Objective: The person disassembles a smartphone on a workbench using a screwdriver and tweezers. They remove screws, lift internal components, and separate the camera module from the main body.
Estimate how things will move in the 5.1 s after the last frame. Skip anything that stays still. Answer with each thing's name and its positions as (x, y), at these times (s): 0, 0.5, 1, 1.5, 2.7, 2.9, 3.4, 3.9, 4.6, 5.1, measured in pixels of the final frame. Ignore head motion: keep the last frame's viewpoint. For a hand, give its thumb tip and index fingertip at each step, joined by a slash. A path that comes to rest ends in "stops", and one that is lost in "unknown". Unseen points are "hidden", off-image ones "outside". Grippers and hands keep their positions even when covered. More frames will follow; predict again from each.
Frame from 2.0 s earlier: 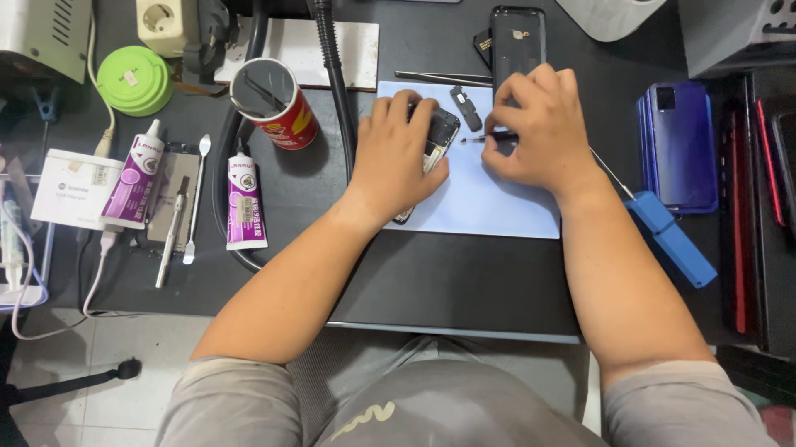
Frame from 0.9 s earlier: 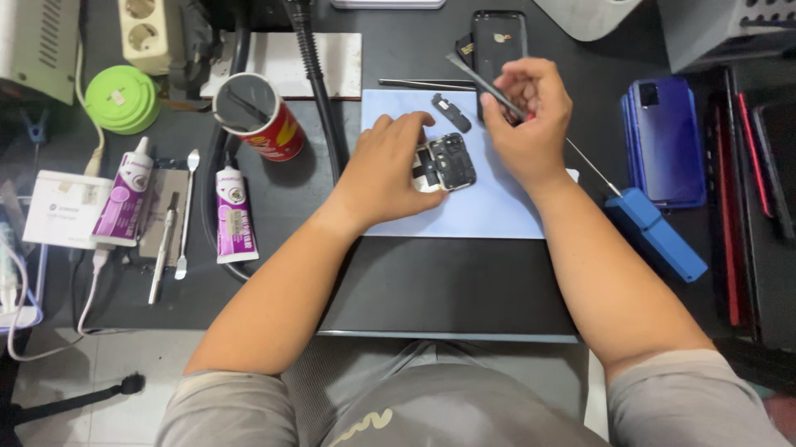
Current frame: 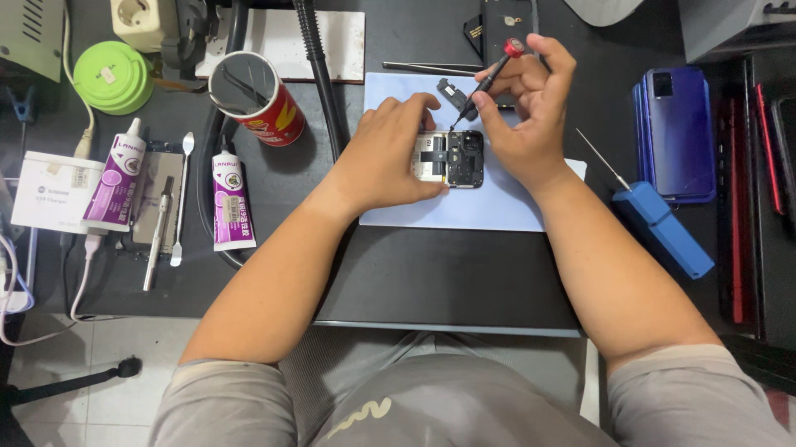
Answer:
black screwdriver with red cap: (484, 86) (474, 102) (469, 110) (463, 109) (494, 95) (491, 98) (494, 92) stops
left hand: (439, 191)/(436, 108) (440, 194)/(437, 109) (441, 194)/(439, 108) (438, 193)/(433, 111) (453, 147)/(444, 139) (452, 141)/(447, 136) (449, 135)/(446, 136) (447, 130)/(443, 131) (448, 129)/(444, 131) (452, 139)/(454, 131)
right hand: (479, 97)/(529, 50) (459, 114)/(499, 74) (452, 122)/(482, 93) (448, 119)/(473, 91) (478, 103)/(533, 70) (477, 104)/(529, 64) (481, 102)/(529, 66) stops

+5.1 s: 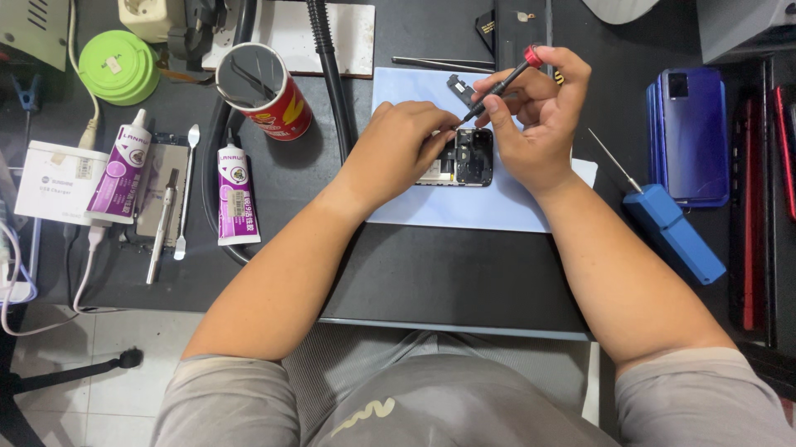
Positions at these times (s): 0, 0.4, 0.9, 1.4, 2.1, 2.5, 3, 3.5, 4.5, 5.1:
opened smartphone body: (444, 160) (443, 161) (442, 158) (442, 157) (445, 152) (442, 148) (442, 148) (442, 148) (442, 148) (445, 138)
black screwdriver with red cap: (495, 91) (495, 92) (487, 99) (480, 106) (486, 93) (492, 87) (500, 81) stops
left hand: (453, 137)/(455, 130) (456, 146)/(453, 123) (453, 193)/(442, 130) (453, 190)/(443, 129) (447, 127)/(445, 129) (447, 118)/(448, 116) (447, 113)/(447, 110) (434, 114)/(433, 113) (420, 124)/(450, 121) (426, 117)/(443, 117)
right hand: (487, 99)/(534, 65) (485, 98)/(534, 65) (472, 105)/(513, 69) (469, 113)/(503, 82) (478, 104)/(520, 74) (484, 95)/(528, 67) (493, 88)/(539, 59) (493, 85)/(537, 54) (492, 85)/(534, 55) (488, 80)/(527, 54)

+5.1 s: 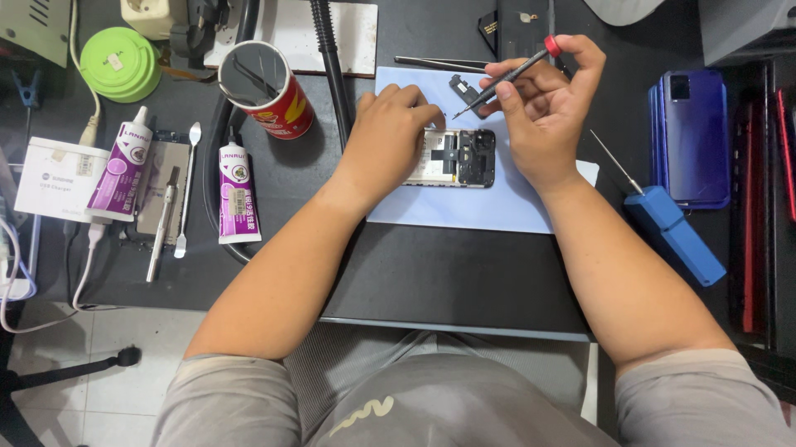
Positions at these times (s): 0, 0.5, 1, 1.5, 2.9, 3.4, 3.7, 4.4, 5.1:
left hand: (416, 128)/(438, 129) (415, 124)/(436, 118) (416, 124)/(445, 103) (424, 123)/(439, 98) (448, 109)/(446, 105) (447, 110)/(445, 105) (445, 112)/(442, 108) stops
right hand: (497, 81)/(551, 46) (500, 85)/(551, 52) (496, 84)/(544, 54) (488, 80)/(533, 45) (494, 78)/(536, 50) (499, 81)/(542, 52) (499, 81)/(542, 52) (501, 85)/(549, 53) (495, 80)/(539, 48)

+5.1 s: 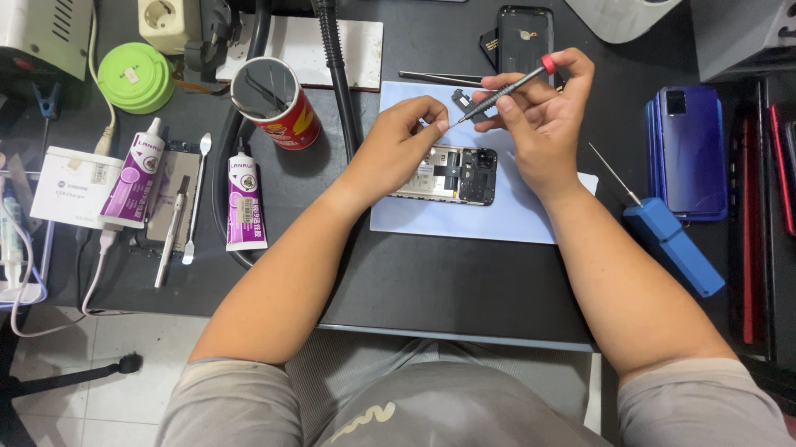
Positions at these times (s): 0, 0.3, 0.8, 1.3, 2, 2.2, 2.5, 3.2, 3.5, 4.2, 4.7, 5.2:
opened smartphone body: (443, 174) (443, 174) (443, 174) (443, 174) (443, 174) (443, 174) (443, 174) (445, 147) (446, 147) stops
black screwdriver with red cap: (502, 93) (496, 94) (490, 91) (493, 92) (499, 85) (495, 90) (491, 96) (483, 107) (477, 112) (483, 105) stops
left hand: (445, 126)/(443, 129) (452, 112)/(450, 114) (453, 115)/(451, 114) (451, 115)/(450, 118) (431, 111)/(429, 106) (427, 115)/(428, 110) (427, 116)/(429, 110) (454, 184)/(449, 134) stops
right hand: (500, 96)/(546, 62) (489, 90)/(528, 59) (485, 91)/(518, 65) (491, 96)/(523, 68) (498, 88)/(535, 64) (491, 92)/(527, 66) (486, 99)/(521, 74) (471, 111)/(503, 88) (463, 119)/(493, 93) (484, 100)/(504, 79) (479, 109)/(510, 84) (474, 111)/(504, 79)

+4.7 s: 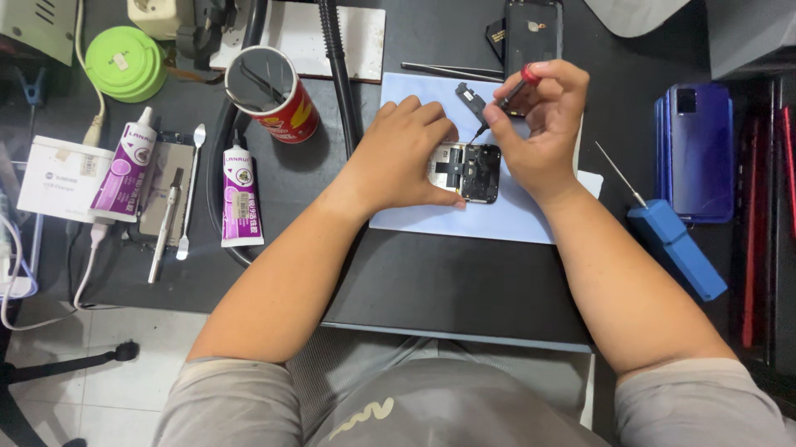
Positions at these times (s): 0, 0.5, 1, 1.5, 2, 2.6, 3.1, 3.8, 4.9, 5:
black screwdriver with red cap: (502, 104) (496, 108) (484, 110) (480, 111) (488, 109) (482, 118) (479, 131) (486, 127) (500, 140) (502, 144)
left hand: (457, 208)/(450, 143) (454, 211)/(447, 145) (459, 201)/(441, 147) (459, 186)/(441, 147) (458, 175)/(446, 147) (459, 184)/(442, 148) (457, 186)/(442, 147) (459, 183)/(444, 147) (456, 176)/(443, 147) (456, 175)/(444, 144)
right hand: (492, 112)/(535, 81) (484, 114)/(527, 74) (480, 119)/(511, 79) (470, 126)/(501, 79) (482, 121)/(517, 74) (473, 131)/(505, 93) (467, 140)/(470, 108) (483, 140)/(480, 112) (519, 145)/(501, 133) (520, 147)/(506, 136)

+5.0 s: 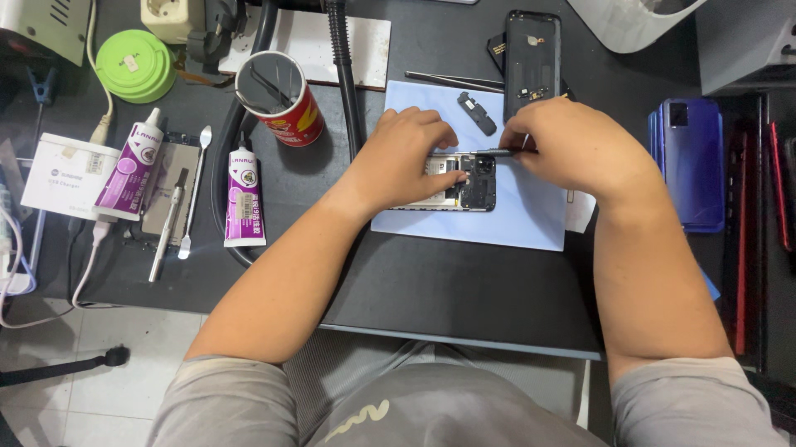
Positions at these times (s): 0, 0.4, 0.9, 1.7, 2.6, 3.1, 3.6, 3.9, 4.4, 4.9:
left hand: (460, 180)/(449, 150) (460, 177)/(448, 150) (461, 169)/(452, 154) (465, 153)/(454, 150) (463, 143)/(462, 137) (466, 144)/(467, 137) (461, 143)/(455, 135) (464, 135)/(463, 132) (464, 141)/(459, 135) (466, 146)/(461, 140)

